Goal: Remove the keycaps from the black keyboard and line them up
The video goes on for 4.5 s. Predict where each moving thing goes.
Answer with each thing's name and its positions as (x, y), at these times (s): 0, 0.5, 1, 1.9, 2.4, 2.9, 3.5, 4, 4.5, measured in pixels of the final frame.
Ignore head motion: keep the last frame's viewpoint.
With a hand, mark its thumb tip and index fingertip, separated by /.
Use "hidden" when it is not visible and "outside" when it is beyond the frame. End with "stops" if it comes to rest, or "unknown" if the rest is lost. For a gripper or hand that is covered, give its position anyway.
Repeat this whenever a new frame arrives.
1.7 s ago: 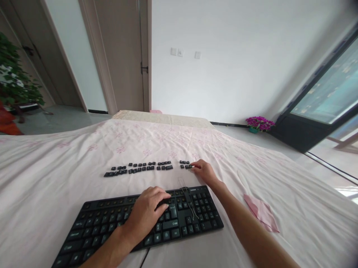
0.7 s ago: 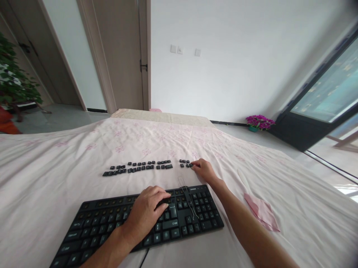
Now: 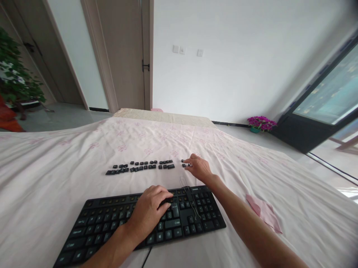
black keycap: (184, 165) (174, 168) (162, 179) (160, 182) (160, 182) (161, 181) (169, 176) (184, 164) (184, 165)
left hand: (169, 203)/(174, 198) (164, 186)/(166, 179) (158, 180)/(159, 177) (158, 179)/(160, 181) (158, 179)/(161, 181) (159, 179)/(162, 178) (158, 177)/(162, 175) (155, 185)/(156, 183) (156, 186)/(157, 185)
right hand: (187, 167)/(184, 163) (177, 169)/(175, 166) (164, 181)/(161, 178) (164, 183)/(160, 178) (164, 183)/(161, 180) (166, 182)/(162, 178) (172, 175)/(169, 171) (187, 165)/(185, 163) (185, 167)/(184, 163)

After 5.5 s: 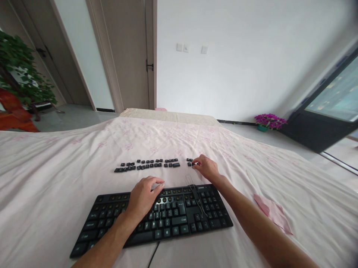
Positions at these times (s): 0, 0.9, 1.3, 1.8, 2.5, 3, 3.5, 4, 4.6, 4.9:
left hand: (162, 184)/(164, 184) (162, 185)/(163, 185) (162, 185)/(164, 184) (162, 185)/(163, 184) (162, 185)/(163, 184) (147, 179)/(149, 176) (98, 197)/(104, 191) (93, 201)/(101, 195) (96, 194)/(99, 190) (99, 192)/(100, 189)
right hand: (195, 166)/(193, 163) (199, 165)/(197, 163) (199, 161)/(199, 160) (196, 160)/(196, 160) (196, 159)/(194, 159) (199, 176)/(200, 179) (195, 192)/(198, 193) (194, 200)/(198, 200) (198, 157)/(194, 157) (195, 155)/(192, 155)

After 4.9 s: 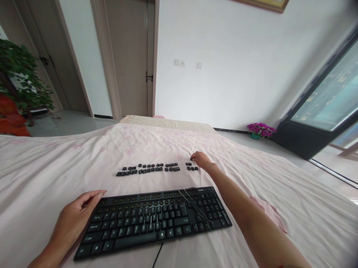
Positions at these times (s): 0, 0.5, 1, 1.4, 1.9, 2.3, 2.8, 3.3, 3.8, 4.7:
wire keycap puller: (193, 204) (193, 204) (193, 204) (193, 204) (193, 204) (193, 204) (193, 204) (193, 204) (190, 203) (124, 197)
right hand: (194, 159)/(191, 160) (197, 161)/(194, 161) (197, 161)/(195, 160) (199, 162)/(195, 161) (196, 162)/(193, 161) (196, 164)/(193, 163) (195, 165)/(193, 163) (197, 164)/(193, 161) (186, 196)/(192, 193) (118, 198)/(129, 179)

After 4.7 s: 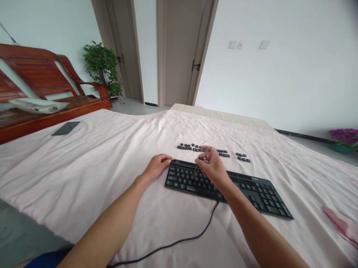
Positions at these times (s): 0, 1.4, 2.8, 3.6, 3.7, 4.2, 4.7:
wire keycap puller: (200, 160) (177, 161) (179, 160) (185, 160) (187, 158) (199, 159) (206, 163)
wide black keycap: hidden hidden hidden (168, 168) (167, 165) (166, 159) (176, 151)
left hand: (170, 161)/(174, 160) (172, 169)/(173, 168) (174, 170)/(173, 168) (173, 170)/(176, 165) (171, 168)/(174, 162) (168, 162)/(169, 155) (176, 152)/(177, 145)
right hand: (197, 159)/(201, 149) (172, 159)/(170, 159) (172, 160)/(173, 163) (178, 157)/(177, 161) (181, 156)/(179, 161) (195, 153)/(191, 161) (203, 159)/(198, 167)

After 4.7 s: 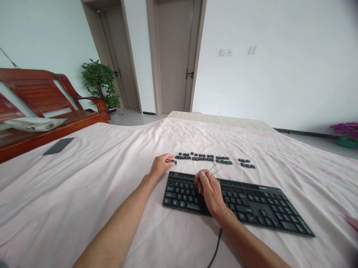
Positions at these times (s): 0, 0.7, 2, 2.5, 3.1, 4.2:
wire keycap puller: (207, 173) (205, 173) (180, 173) (176, 171) (178, 174) (185, 173)
left hand: (174, 163)/(175, 156) (174, 164)/(176, 156) (170, 177)/(173, 178) (170, 178)/(173, 179) (171, 181)/(174, 181) (179, 188)/(177, 182)
right hand: (202, 171)/(197, 180) (200, 172)/(195, 180) (180, 172)/(176, 177) (173, 174)/(172, 183) (175, 176)/(175, 184) (181, 173)/(178, 181)

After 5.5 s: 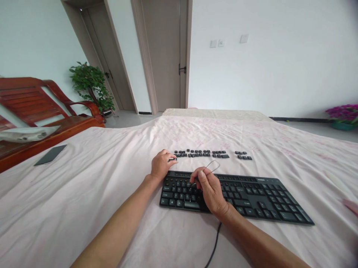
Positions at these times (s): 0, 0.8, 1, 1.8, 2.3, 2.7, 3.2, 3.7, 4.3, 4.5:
wire keycap puller: (204, 173) (204, 172) (204, 172) (196, 168) (179, 170) (171, 173) (176, 179) (183, 176) (187, 170) (192, 169)
black keycap: hidden hidden hidden hidden hidden hidden hidden (173, 186) (178, 181) (178, 179)
left hand: (177, 161)/(176, 158) (178, 162)/(177, 158) (179, 162)/(177, 158) (172, 173)/(173, 172) (173, 187)/(173, 181) (174, 189)/(172, 184) (175, 189)/(174, 183) (180, 188)/(178, 184) (178, 184)/(179, 178) (178, 185)/(179, 177)
right hand: (200, 171)/(193, 179) (199, 171)/(192, 179) (199, 171)/(193, 179) (192, 167)/(187, 174) (175, 173)/(174, 182) (168, 178)/(170, 186) (174, 178)/(174, 186) (179, 176)/(176, 185) (183, 170)/(179, 177) (187, 167)/(182, 173)

